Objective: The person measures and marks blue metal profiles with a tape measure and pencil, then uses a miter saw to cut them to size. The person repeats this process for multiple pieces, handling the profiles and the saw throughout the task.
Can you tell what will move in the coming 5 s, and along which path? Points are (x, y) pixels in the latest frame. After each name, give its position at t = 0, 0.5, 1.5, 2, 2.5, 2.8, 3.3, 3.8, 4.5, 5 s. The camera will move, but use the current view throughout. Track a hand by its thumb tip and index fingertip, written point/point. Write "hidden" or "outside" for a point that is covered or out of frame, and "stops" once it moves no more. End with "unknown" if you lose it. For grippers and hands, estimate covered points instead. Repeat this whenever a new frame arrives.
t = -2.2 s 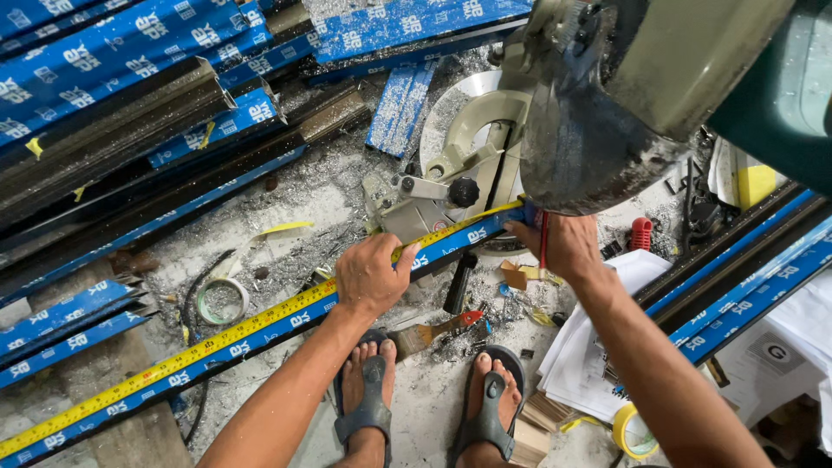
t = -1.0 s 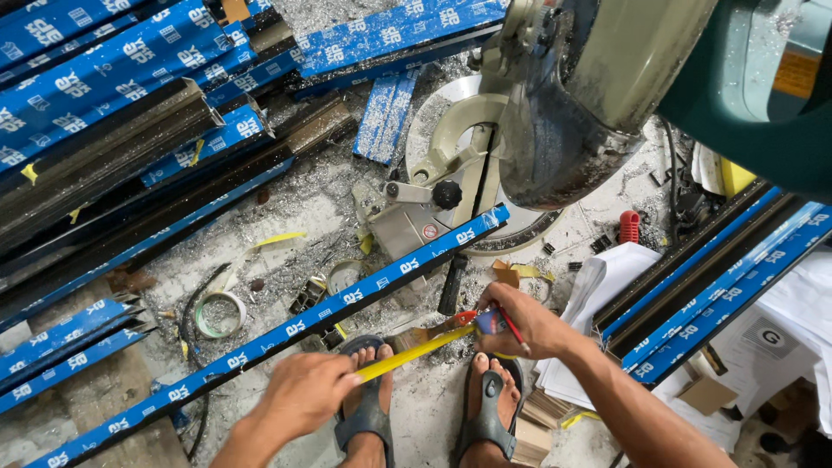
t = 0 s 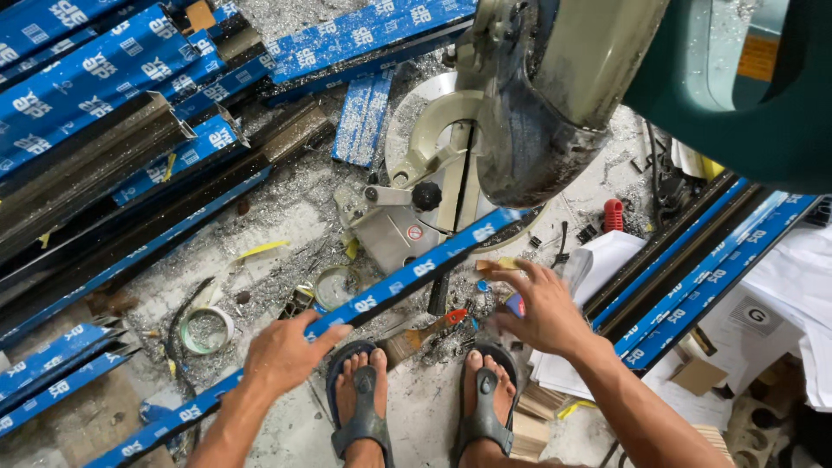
long blue and black metal profile: (299, 338) (336, 341) (331, 321) (273, 297) (253, 302) (239, 318) (227, 319) (227, 319) (226, 319) (231, 312)
Makita miter saw with green handle: (578, 85) (578, 85) (578, 85) (578, 85) (578, 85) (543, 90) (508, 133) (504, 132) (515, 130) (536, 115)
left hand: (344, 325)/(315, 312) (376, 341)/(347, 315) (396, 308)/(365, 305) (382, 250)/(339, 228) (392, 233)/(354, 200) (390, 231)/(356, 207) (397, 233)/(360, 211) (397, 230)/(359, 212) stops
right hand: (491, 322)/(489, 275) (469, 276)/(474, 297) (433, 269)/(434, 293) (487, 295)/(482, 303) outside (632, 175)/outside (544, 262)/(650, 224) (542, 260)/(627, 231) (543, 261)/(635, 230) (592, 245)/(731, 137)

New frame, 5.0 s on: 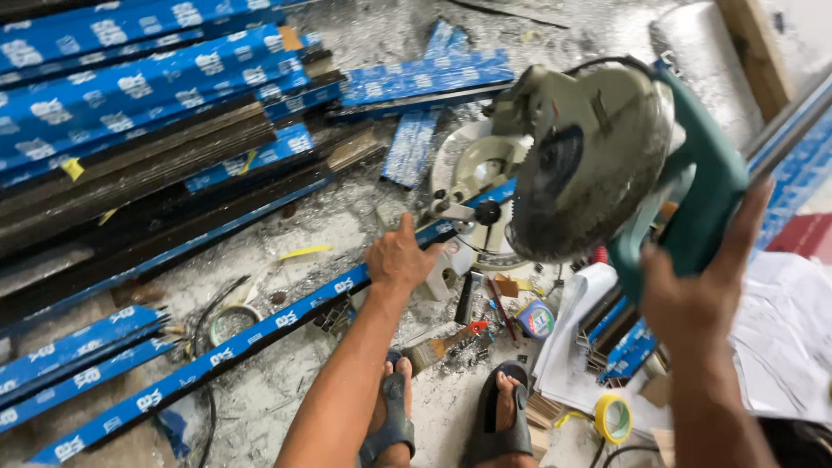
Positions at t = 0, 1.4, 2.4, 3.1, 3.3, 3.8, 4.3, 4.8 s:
long blue and black metal profile: (299, 309) (325, 302) (319, 306) (316, 307) stops
Makita miter saw with green handle: (598, 162) (637, 112) (637, 112) (637, 112) (637, 112) (637, 112) (628, 112) (609, 158)
right hand: (656, 253)/(769, 183) (491, 237)/(490, 221) (481, 227)/(489, 206) (473, 222)/(500, 217) (508, 229)/(509, 195) (472, 227)/(487, 217) (779, 93)/outside (695, 214)/(789, 130)

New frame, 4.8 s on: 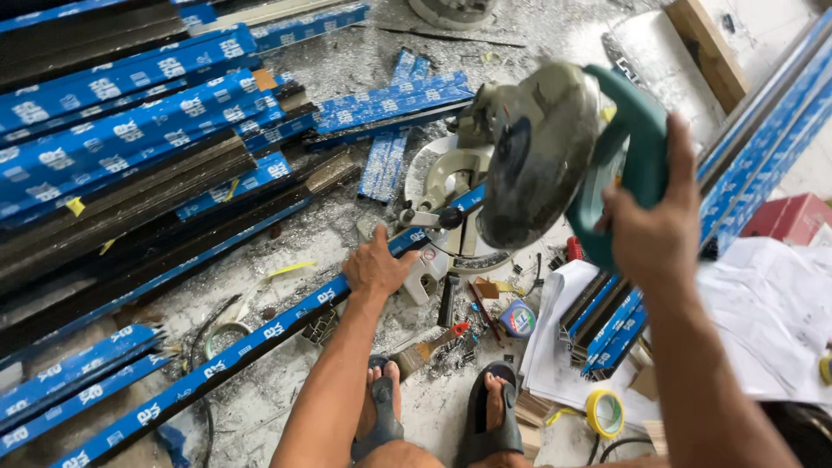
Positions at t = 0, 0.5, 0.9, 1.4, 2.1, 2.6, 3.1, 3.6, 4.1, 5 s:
Makita miter saw with green handle: (553, 153) (525, 171) (521, 170) (520, 173) (518, 174) (516, 175) (512, 178) (508, 180) (504, 184) (502, 184)
right hand: (613, 193)/(672, 112) (564, 243)/(614, 197) (560, 244)/(608, 201) (558, 247)/(609, 202) (556, 248)/(607, 205) (554, 251)/(603, 209) (548, 256)/(598, 221) (538, 263)/(587, 234) (536, 268)/(581, 239) (531, 270)/(576, 244)

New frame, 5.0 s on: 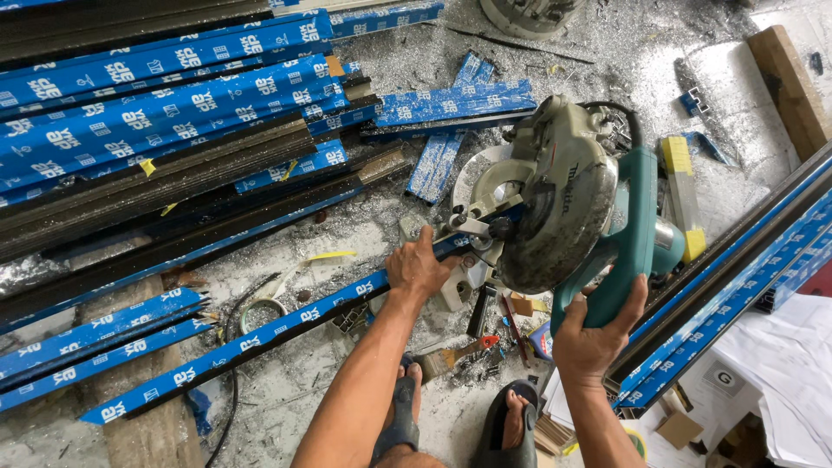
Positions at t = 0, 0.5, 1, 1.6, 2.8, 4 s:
long blue and black metal profile: (325, 308) (326, 309) (339, 307) (363, 298) (348, 298) (344, 308)
Makita miter saw with green handle: (566, 205) (568, 203) (646, 163) (637, 147) stops
left hand: (460, 258)/(430, 242) (462, 263)/(432, 239) (465, 263)/(431, 240) (471, 261)/(433, 245) (466, 255)/(428, 225) (460, 268)/(425, 268)
right hand: (584, 299)/(641, 280) (584, 294)/(644, 272) (754, 162)/outside (566, 222)/(568, 204) unknown

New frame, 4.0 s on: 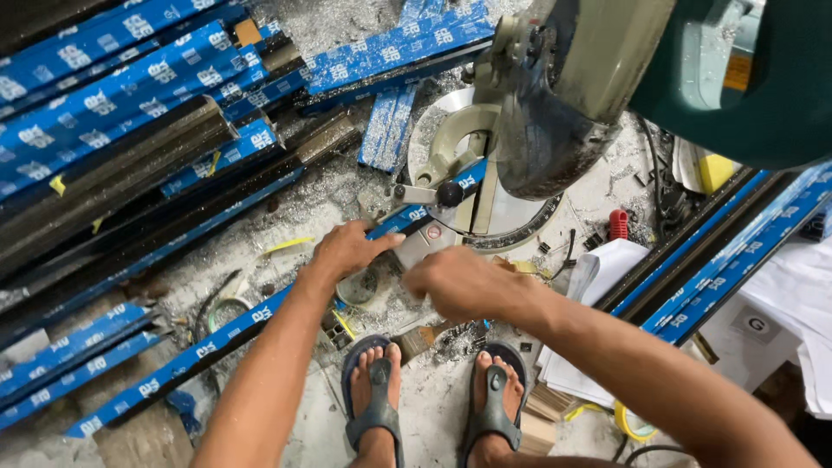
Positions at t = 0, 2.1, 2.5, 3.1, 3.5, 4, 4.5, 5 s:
long blue and black metal profile: (279, 302) (308, 312) (309, 313) (261, 337) (265, 332) stops
tape measure with yellow blade: hidden (457, 247) (472, 234) (521, 200) stops
left hand: (403, 241)/(375, 243) (182, 387)/(214, 384) (191, 377)/(225, 382) (278, 357)/(256, 325) stops

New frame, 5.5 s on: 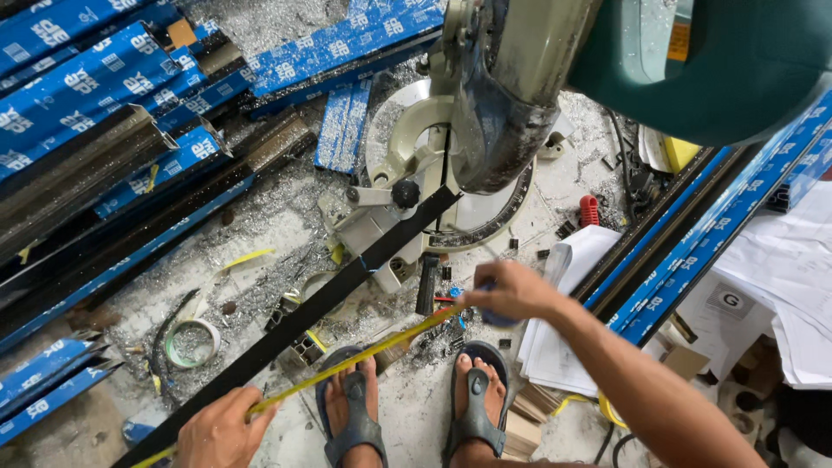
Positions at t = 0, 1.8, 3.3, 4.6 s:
long blue and black metal profile: (266, 348) (229, 329) (222, 341) (217, 339)
tape measure with yellow blade: (494, 303) (516, 289) stops
Makita miter saw with green handle: (526, 72) (526, 72) (475, 133) (471, 130)
left hand: (278, 412)/(254, 415) (374, 237)/(338, 217) (382, 233)/(343, 226) (376, 229)/(341, 226)
right hand: (459, 298)/(476, 299) outside (523, 248)/(613, 197) (537, 229)/(628, 145)

